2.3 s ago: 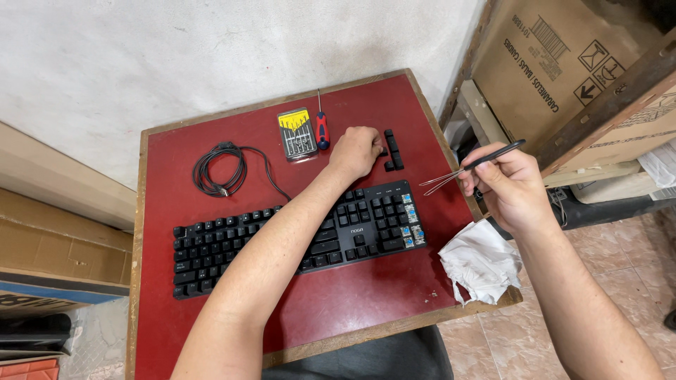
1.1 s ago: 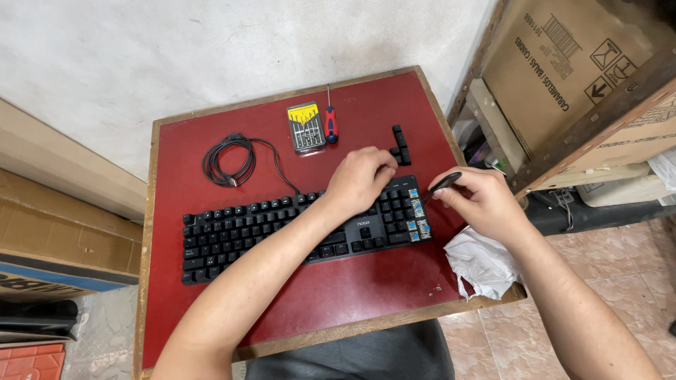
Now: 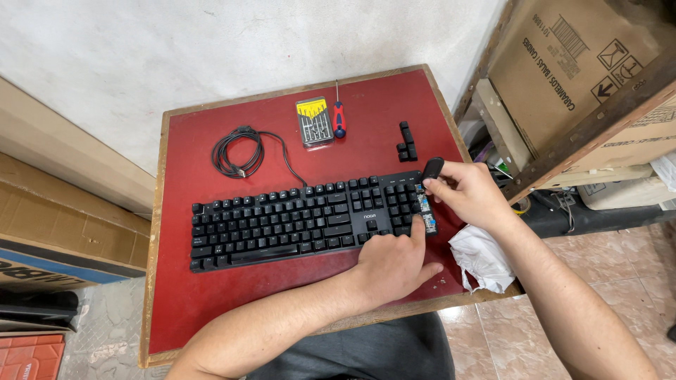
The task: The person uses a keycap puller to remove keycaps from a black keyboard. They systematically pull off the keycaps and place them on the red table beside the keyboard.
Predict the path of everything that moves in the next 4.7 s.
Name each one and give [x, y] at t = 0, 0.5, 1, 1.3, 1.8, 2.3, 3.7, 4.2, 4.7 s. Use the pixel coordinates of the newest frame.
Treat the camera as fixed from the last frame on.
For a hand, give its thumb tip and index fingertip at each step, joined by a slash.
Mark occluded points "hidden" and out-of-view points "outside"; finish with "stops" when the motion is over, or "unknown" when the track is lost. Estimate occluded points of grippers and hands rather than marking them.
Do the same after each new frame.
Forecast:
black-handled wire keycap puller: [428, 177] [431, 173] [433, 167] [439, 165] [456, 163] [449, 160] [485, 156] stops
small black keycap: [415, 208] [415, 208] [415, 205] [416, 206] [422, 197] [408, 184] [392, 137] [400, 141] [400, 141]
left hand: [435, 264]/[417, 219] [444, 256]/[416, 220] [445, 254]/[414, 219] [441, 252]/[413, 220] [426, 207]/[425, 196] [407, 192]/[412, 178] [387, 131]/[388, 133] [399, 133]/[401, 136] [396, 131]/[395, 138]
right hand: [432, 181]/[428, 190] [429, 176]/[426, 184] [433, 171]/[428, 177] [440, 169]/[435, 175] [458, 163]/[446, 165] [453, 159]/[441, 157] [486, 154]/[476, 148] [488, 156]/[478, 151] [486, 160]/[476, 154]

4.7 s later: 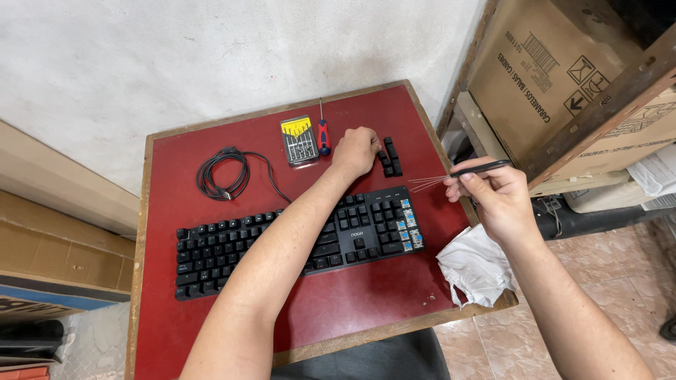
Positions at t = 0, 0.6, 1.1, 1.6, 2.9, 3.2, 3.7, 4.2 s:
black-handled wire keycap puller: [461, 173] [436, 188] [407, 193] [408, 183] [412, 166] [415, 172] [434, 165] [450, 165]
small black keycap: [398, 213] [398, 213] [398, 213] [398, 213] [396, 208] [397, 209] [398, 205] [376, 149]
left hand: [377, 144]/[377, 152] [376, 142]/[378, 149] [395, 227]/[395, 228] [432, 269]/[399, 223] [422, 266]/[394, 221] [416, 258]/[394, 222] [396, 220]/[393, 206] [377, 151]/[374, 149]
right hand: [463, 173]/[453, 167] [435, 189]/[429, 186] [412, 193]/[407, 199] [415, 185]/[409, 191] [410, 171]/[406, 175] [416, 175]/[413, 179] [440, 165]/[434, 169] [453, 164]/[445, 167]

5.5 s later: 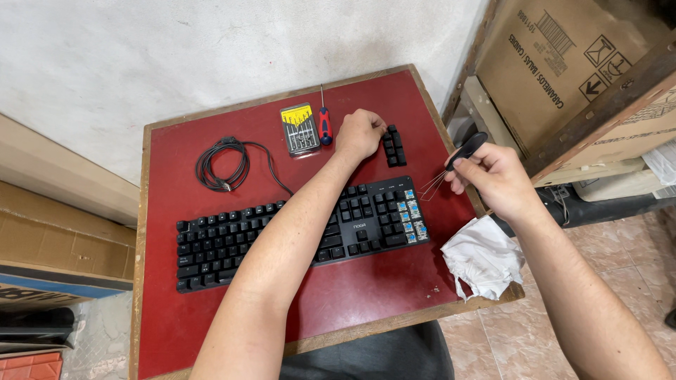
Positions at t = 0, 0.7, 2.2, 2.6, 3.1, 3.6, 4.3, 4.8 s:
black-handled wire keycap puller: [454, 160] [406, 176] [414, 156] [422, 154] [438, 148] [436, 149] [431, 150] [417, 149]
small black keycap: [399, 195] [399, 195] [399, 192] [400, 191] [409, 181] [412, 182] [402, 171] [380, 152]
left hand: [382, 128]/[386, 131] [382, 191]/[385, 192] [426, 235]/[393, 214] [418, 233]/[395, 210] [398, 195]/[396, 194] [400, 193]/[398, 181] [417, 182]/[415, 171] [387, 154]/[396, 147]
right hand: [458, 161]/[451, 164] [412, 176]/[409, 184] [415, 160]/[409, 164] [421, 157]/[417, 161] [440, 147]/[435, 152] [438, 148]/[433, 153] [433, 151]/[425, 151] [419, 148]/[415, 146]

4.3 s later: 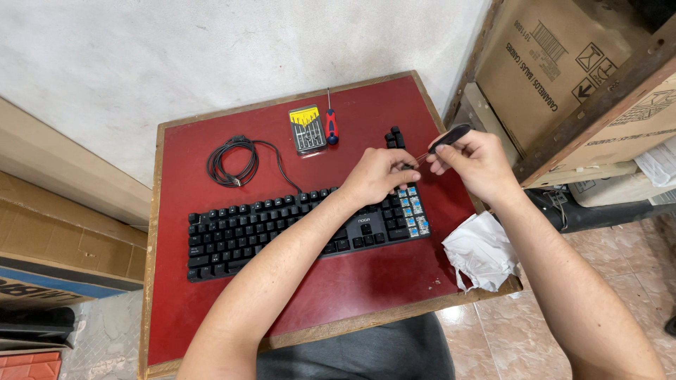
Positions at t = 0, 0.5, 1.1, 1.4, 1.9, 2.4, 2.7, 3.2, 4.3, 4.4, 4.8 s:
black-handled wire keycap puller: [435, 147] [422, 146] [427, 143] [418, 147] [421, 153] [426, 151] [420, 162] [432, 162] [476, 147] [482, 149] [488, 152]
small black keycap: [407, 168] [385, 150] [393, 146] [393, 159] [389, 154] [384, 143] [380, 148] [370, 134] [373, 126] [375, 127] [384, 130]
left hand: [421, 178]/[419, 167] [393, 152]/[401, 146] [398, 144]/[400, 143] [390, 158]/[400, 157] [394, 164]/[398, 163] [378, 133]/[388, 139] [379, 143]/[391, 144] [369, 131]/[382, 129] [370, 125]/[373, 129] [374, 126]/[376, 128] [378, 119]/[379, 123]
right hand: [437, 148]/[429, 148] [423, 145]/[419, 143] [426, 144]/[421, 143] [421, 145]/[415, 143] [423, 157]/[417, 135] [426, 153]/[420, 142] [419, 163]/[410, 155] [435, 162]/[423, 155] [478, 153]/[470, 140] [486, 155]/[476, 141] [492, 158]/[481, 144]

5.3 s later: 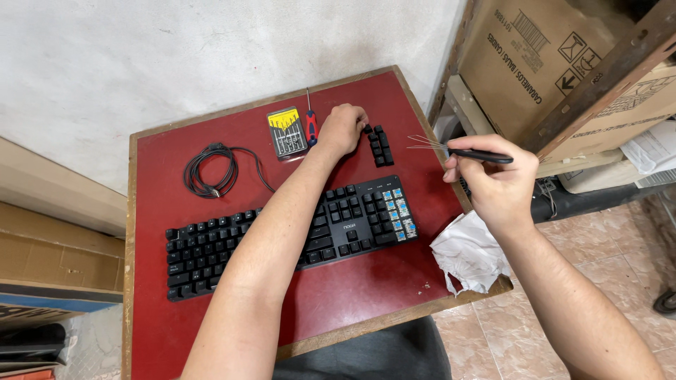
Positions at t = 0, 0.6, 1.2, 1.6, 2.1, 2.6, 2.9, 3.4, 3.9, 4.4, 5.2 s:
black-handled wire keycap puller: [459, 152] [448, 149] [442, 140] [443, 136] [438, 114] [398, 117] [396, 117] [423, 122] [420, 211] [399, 212] [402, 223]
left hand: [363, 124]/[365, 125] [361, 123]/[368, 121] [363, 130]/[368, 121] [363, 135]/[369, 124] [363, 139]/[367, 125] [360, 140]/[364, 128] [360, 142]/[364, 129] [354, 163]/[357, 148] [375, 244]/[374, 224] [374, 227]/[380, 221] [365, 230]/[376, 226]
right hand: [462, 158]/[452, 144] [452, 154]/[440, 140] [450, 146]/[435, 133] [451, 145]/[435, 132] [442, 122]/[427, 124] [401, 121]/[393, 130] [400, 123]/[390, 130] [433, 128]/[416, 125] [408, 208]/[401, 201] [388, 212]/[394, 206] [385, 237]/[387, 225]

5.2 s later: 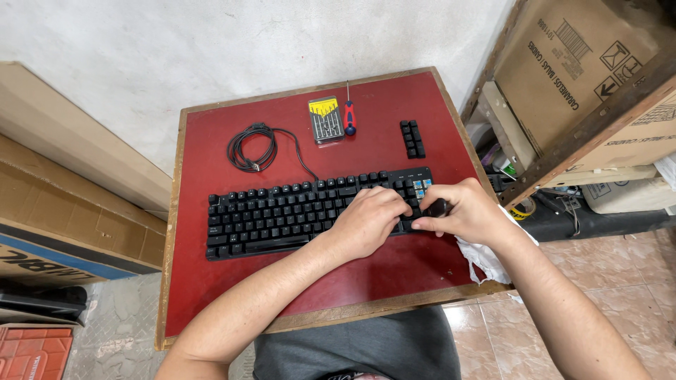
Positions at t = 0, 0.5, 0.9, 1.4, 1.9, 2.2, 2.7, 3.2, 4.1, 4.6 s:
black-handled wire keycap puller: [434, 211] [427, 205] [432, 204] [431, 204] [446, 198] [449, 196] [442, 214] [434, 203] [416, 244] [498, 217]
wide black keycap: [411, 225] [411, 225] [411, 225] [411, 225] [411, 225] [415, 223] [413, 224] [413, 226] [412, 220] [389, 185]
left hand: [396, 216]/[406, 214] [397, 226]/[401, 218] [404, 235]/[399, 230] [419, 279]/[409, 237] [429, 280]/[409, 237] [422, 277]/[411, 235] [418, 275]/[412, 237] [409, 263]/[407, 236] [407, 218]/[419, 216] [401, 189]/[407, 191]
right hand: [416, 224]/[419, 212] [414, 219]/[414, 207] [420, 214]/[420, 206] [417, 216]/[419, 207] [430, 205]/[432, 201] [434, 202]/[436, 201] [430, 208]/[430, 209] [424, 204]/[427, 206] [409, 257]/[408, 252] [507, 209]/[503, 213]

